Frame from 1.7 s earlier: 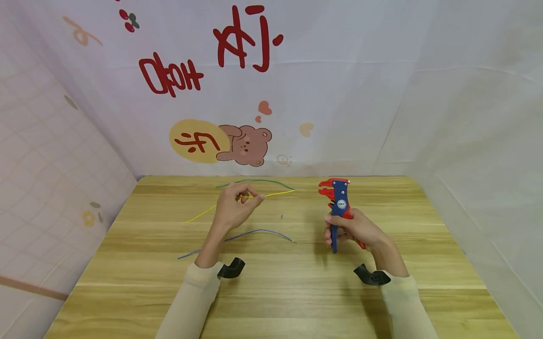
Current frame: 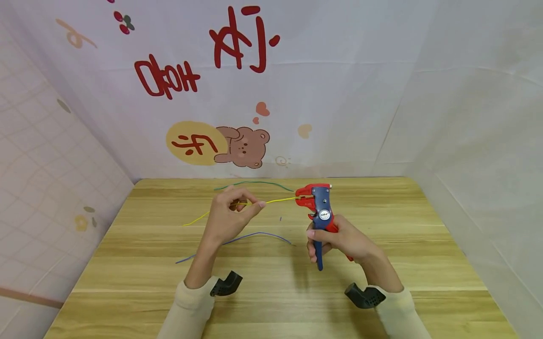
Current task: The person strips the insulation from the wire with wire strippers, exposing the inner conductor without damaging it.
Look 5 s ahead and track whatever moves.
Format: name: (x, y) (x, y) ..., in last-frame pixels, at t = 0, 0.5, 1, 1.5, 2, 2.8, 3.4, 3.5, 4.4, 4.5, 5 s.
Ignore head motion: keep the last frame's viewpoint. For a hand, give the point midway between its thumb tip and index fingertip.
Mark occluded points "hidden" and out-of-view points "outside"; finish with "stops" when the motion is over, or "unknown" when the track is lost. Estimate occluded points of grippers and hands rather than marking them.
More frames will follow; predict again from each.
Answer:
red and blue wire stripper: (324, 215) (323, 216) (323, 215) (324, 215) (324, 216) (310, 218) (311, 216) (312, 215) (309, 217) (308, 217) (314, 213)
yellow wire: (243, 203) (243, 204) (242, 205) (241, 204) (242, 204) (238, 201) (239, 204) (238, 204) (234, 203) (232, 203) (228, 202)
left hand: (261, 207) (262, 208) (260, 208) (261, 208) (261, 208) (256, 204) (261, 206) (261, 207) (254, 208) (250, 206) (244, 204)
right hand: (310, 239) (309, 242) (310, 242) (310, 242) (310, 243) (292, 245) (296, 239) (296, 239) (295, 241) (295, 240) (300, 236)

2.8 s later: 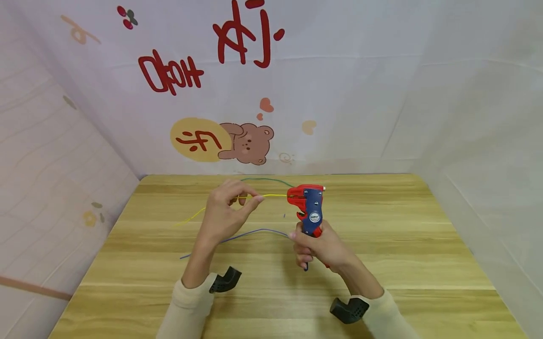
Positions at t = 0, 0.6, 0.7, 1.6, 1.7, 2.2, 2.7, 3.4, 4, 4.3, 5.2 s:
red and blue wire stripper: (314, 215) (315, 213) (316, 212) (313, 214) (312, 214) (319, 210) (335, 202) (351, 197) (358, 196) (362, 195) (368, 193)
yellow wire: (242, 198) (243, 201) (242, 201) (238, 199) (236, 199) (232, 198) (233, 201) (242, 220) stops
left hand: (260, 201) (265, 203) (265, 203) (258, 205) (254, 203) (248, 201) (254, 203) (261, 222) (264, 227) (264, 225) (268, 208)
right hand: (296, 242) (300, 236) (300, 236) (299, 238) (299, 237) (304, 233) (315, 223) (331, 215) (337, 212) (341, 211) (346, 207)

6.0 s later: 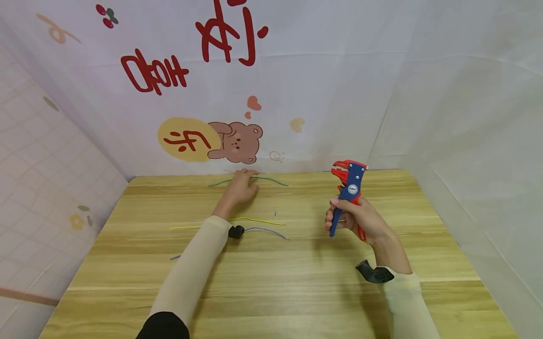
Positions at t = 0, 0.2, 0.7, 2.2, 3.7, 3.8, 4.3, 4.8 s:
red and blue wire stripper: (352, 188) (350, 189) (347, 191) (338, 193) (315, 206) (314, 207) (311, 210) (309, 212)
green wire: (251, 177) (251, 177) (249, 187) (237, 190) (229, 197) (228, 199) stops
left hand: (256, 180) (256, 180) (258, 188) (252, 187) (247, 199) (246, 200) stops
right hand: (334, 202) (333, 203) (328, 207) (321, 212) (300, 231) (299, 232) (295, 235) (294, 238)

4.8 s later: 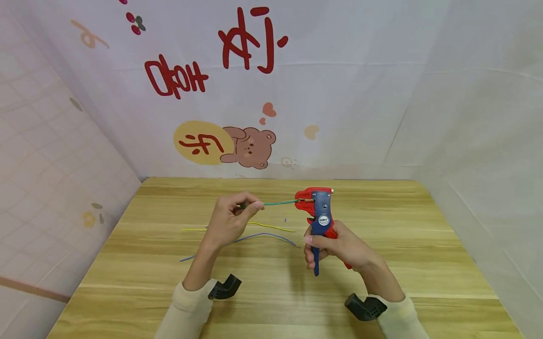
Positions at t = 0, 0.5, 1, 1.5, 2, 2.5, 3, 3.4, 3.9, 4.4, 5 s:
red and blue wire stripper: (323, 219) (323, 220) (322, 221) (321, 220) (315, 221) (315, 222) (314, 221) (313, 221) (310, 221) stops
left hand: (262, 209) (262, 210) (261, 210) (261, 211) (257, 207) (257, 207) (258, 208) (259, 207) (257, 208) (254, 210) (250, 211)
right hand: (307, 245) (309, 249) (307, 249) (308, 248) (299, 248) (299, 247) (298, 246) (295, 243) (294, 246) stops

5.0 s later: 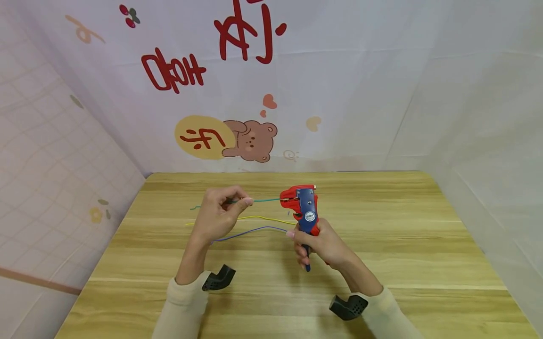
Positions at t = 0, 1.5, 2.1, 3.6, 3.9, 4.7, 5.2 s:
red and blue wire stripper: (309, 215) (309, 213) (310, 214) (321, 212) (320, 213) (327, 205) (363, 192)
green wire: (237, 202) (233, 202) (234, 204) (229, 202) (230, 202) (221, 201) (216, 201)
left hand: (251, 205) (247, 206) (246, 208) (240, 204) (241, 205) unknown
right hand: (293, 241) (295, 241) (294, 240) (301, 235) (300, 236) (316, 225) (343, 207)

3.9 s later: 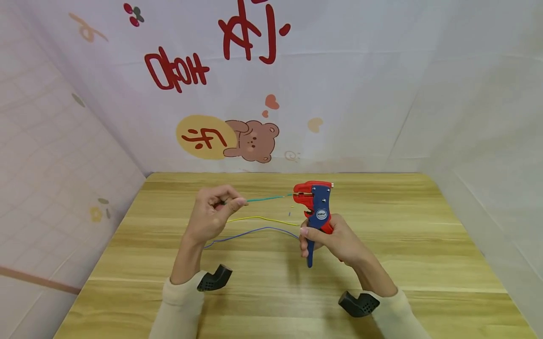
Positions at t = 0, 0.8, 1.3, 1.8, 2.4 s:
red and blue wire stripper: (322, 214) (329, 206) (365, 194) (372, 191) hidden
green wire: (232, 202) (223, 201) (217, 201) (239, 213) hidden
right hand: (302, 237) (317, 226) (345, 208) (351, 205) unknown

